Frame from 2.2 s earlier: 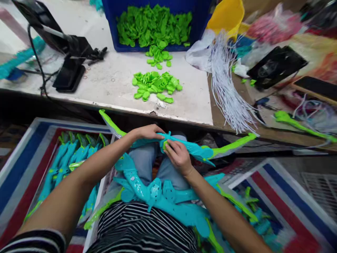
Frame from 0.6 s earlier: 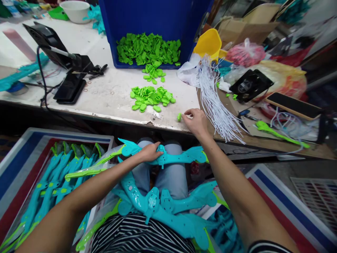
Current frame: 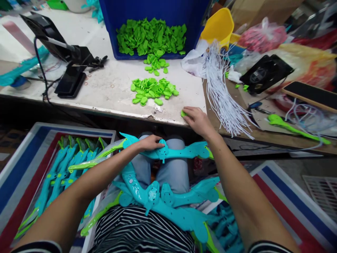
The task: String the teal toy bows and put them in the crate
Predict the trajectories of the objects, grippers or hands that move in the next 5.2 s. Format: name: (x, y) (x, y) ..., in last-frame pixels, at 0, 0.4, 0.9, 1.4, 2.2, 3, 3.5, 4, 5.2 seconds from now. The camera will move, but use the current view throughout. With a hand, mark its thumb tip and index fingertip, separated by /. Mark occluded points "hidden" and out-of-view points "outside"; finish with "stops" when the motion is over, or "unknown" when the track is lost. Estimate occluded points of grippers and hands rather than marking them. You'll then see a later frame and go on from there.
teal toy bow with green tips: (163, 150) (162, 150) (161, 151) (155, 150) (156, 149) (154, 148) (152, 148) hidden (160, 152)
small green plastic cap: (183, 114) (162, 152) (161, 151) (155, 149) (158, 146) (154, 146) (153, 145) hidden hidden
white bowstring: hidden hidden hidden hidden (234, 134) (232, 155) (234, 176) (165, 155) (152, 169)
left hand: (165, 145)/(163, 147) (163, 139)/(163, 144) (165, 146)/(163, 147) (159, 143)/(157, 142) (185, 152)/(185, 152) (226, 179)/(227, 178) (206, 165)/(202, 168) (100, 122)/(98, 137) (137, 154)/(138, 156)
right hand: (183, 116)/(179, 109) (163, 156)/(157, 152) (161, 151)/(160, 144) (164, 144)/(164, 139) (231, 132)/(232, 132) (241, 181)/(239, 181) (232, 178)/(244, 168) unknown

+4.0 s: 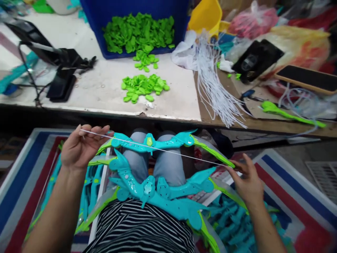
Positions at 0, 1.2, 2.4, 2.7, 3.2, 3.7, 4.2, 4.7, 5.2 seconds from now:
teal toy bow with green tips: hidden (153, 147) (151, 143) (145, 144) (137, 147) (134, 148) (129, 148) (134, 152) (134, 154)
white bowstring: (155, 149) (145, 164) (130, 149) (129, 149) (126, 148) (125, 151) (112, 140) (137, 149) (141, 152)
left hand: (88, 122)/(87, 136) (131, 151)/(132, 153) (87, 124)/(90, 126) (88, 119)/(88, 120) (86, 120)/(88, 122) (87, 123)/(88, 125) (90, 126)/(95, 126) (76, 120)/(78, 120) (83, 119)/(81, 124)

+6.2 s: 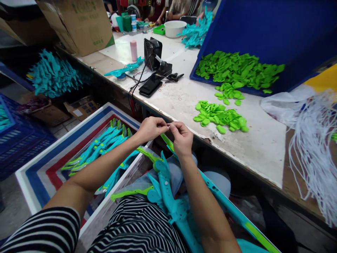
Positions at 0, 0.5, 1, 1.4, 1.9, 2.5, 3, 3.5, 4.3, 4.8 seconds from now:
teal toy bow with green tips: (208, 184) (209, 189) (222, 199) (213, 179) (179, 139) (132, 152) (113, 156) (142, 164) (142, 164) hidden
teal toy bow with green tips: (179, 210) (179, 210) (179, 210) (179, 210) (179, 210) (177, 208) (200, 180) (205, 182) stops
teal toy bow with green tips: (194, 223) (194, 223) (194, 223) (194, 223) (194, 223) (194, 223) (194, 223) (189, 227) (184, 205) (184, 205)
small green plastic cap: hidden hidden hidden hidden hidden hidden hidden hidden (234, 149) (203, 181)
white bowstring: (221, 192) (221, 196) (235, 208) (259, 209) (219, 123) hidden hidden hidden hidden hidden
left hand: (167, 128)/(167, 129) (163, 126)/(165, 128) (170, 126)/(171, 128) (193, 155)/(195, 150) (165, 135)/(173, 123) unknown
right hand: (170, 124)/(169, 127) (184, 132)/(180, 134) (176, 121)/(173, 124) (220, 161)/(214, 158) (238, 206)/(235, 198) (177, 221)/(178, 198) (214, 197)/(199, 181) (224, 145)/(222, 141) (231, 151)/(230, 149) (202, 184)/(199, 178)

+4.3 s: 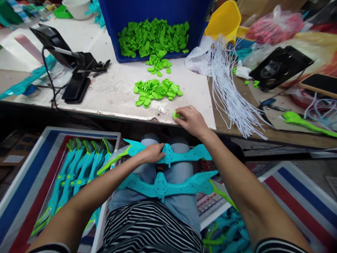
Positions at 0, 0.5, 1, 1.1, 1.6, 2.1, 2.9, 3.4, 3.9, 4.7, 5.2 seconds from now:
small green plastic cap: (175, 116) (168, 156) (168, 155) (167, 156) (166, 154) (168, 156) hidden hidden hidden (166, 155) (167, 159)
small green plastic cap: hidden hidden hidden hidden hidden hidden (191, 119) (175, 149) (169, 154) hidden hidden
left hand: (164, 153)/(164, 148) (169, 148)/(166, 152) (175, 153)/(163, 151) (175, 153)/(163, 151) (169, 152)/(163, 151) (171, 151)/(167, 147) (168, 152)/(165, 151) (171, 150)/(169, 151) (173, 151)/(168, 151) (163, 167)/(171, 155) (174, 156)/(167, 155)
right hand: (174, 119)/(173, 117) (168, 159)/(164, 156) (167, 158)/(168, 147) (166, 158)/(168, 147) (164, 158)/(165, 144) (176, 119)/(173, 119) (185, 121)/(186, 114) (176, 152)/(174, 146) (170, 158)/(166, 154) (177, 164)/(172, 156) (175, 165)/(170, 157)

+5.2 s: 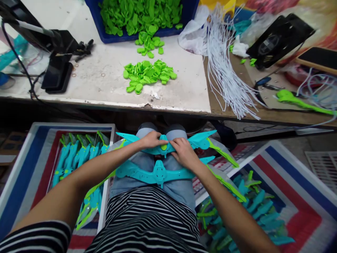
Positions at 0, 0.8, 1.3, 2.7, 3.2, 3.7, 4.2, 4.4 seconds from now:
teal toy bow with green tips: (159, 173) (160, 172) (161, 169) (163, 162) (163, 173) (161, 177) (158, 170) (158, 172)
small green plastic cap: hidden (174, 91) (182, 103) (162, 166) hidden hidden hidden hidden
small green plastic cap: hidden hidden hidden hidden hidden (167, 90) (171, 104) (163, 141)
left hand: (170, 143)/(163, 143) (164, 173)/(162, 155) (156, 180)/(165, 168) (162, 166)/(159, 159) (157, 179)/(167, 172) (160, 186)/(160, 159) (160, 165)/(159, 165) (160, 159)/(155, 166)
right hand: (172, 151)/(166, 144) (174, 88)/(175, 90) (182, 107)/(179, 104) (160, 167)/(166, 156) (180, 124)/(176, 121) (170, 91)/(167, 89) (168, 110)/(168, 106) (163, 142)/(161, 137)

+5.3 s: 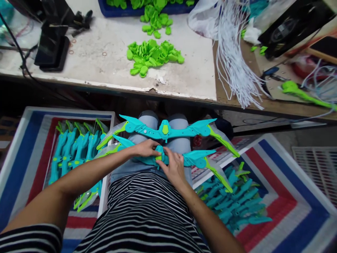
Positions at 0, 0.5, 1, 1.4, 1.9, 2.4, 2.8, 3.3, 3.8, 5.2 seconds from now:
teal toy bow with green tips: (160, 156) (151, 151) (148, 152) (148, 153) (147, 153) (147, 153) (148, 152) (147, 152) (150, 151) (146, 153)
small green plastic cap: (158, 159) (152, 153) (150, 153) (151, 153) (151, 153) (149, 152) (148, 151) (147, 151) (150, 151) (146, 153)
white bowstring: hidden hidden hidden hidden (242, 92) (254, 129) (234, 142) (226, 143) (225, 144) (169, 176)
white bowstring: hidden hidden hidden hidden hidden hidden (232, 124) (228, 125) (227, 125) (273, 144)
left hand: (161, 155)/(158, 153) (158, 150)/(154, 150) (155, 147)/(152, 145) (161, 142)/(157, 138) (165, 143)/(160, 138) (184, 160)/(181, 155) (208, 179)/(212, 180) (213, 180)/(218, 182) (225, 182)/(222, 183) (132, 165)/(126, 164)
right hand: (158, 158)/(161, 147) (209, 124)/(203, 121) (251, 95)/(246, 94) (253, 101)/(246, 99) (244, 100)/(245, 101) (256, 151)/(255, 155) (235, 184)/(230, 183) (229, 183)/(222, 181) (230, 183)/(225, 182) (250, 164)/(245, 164)

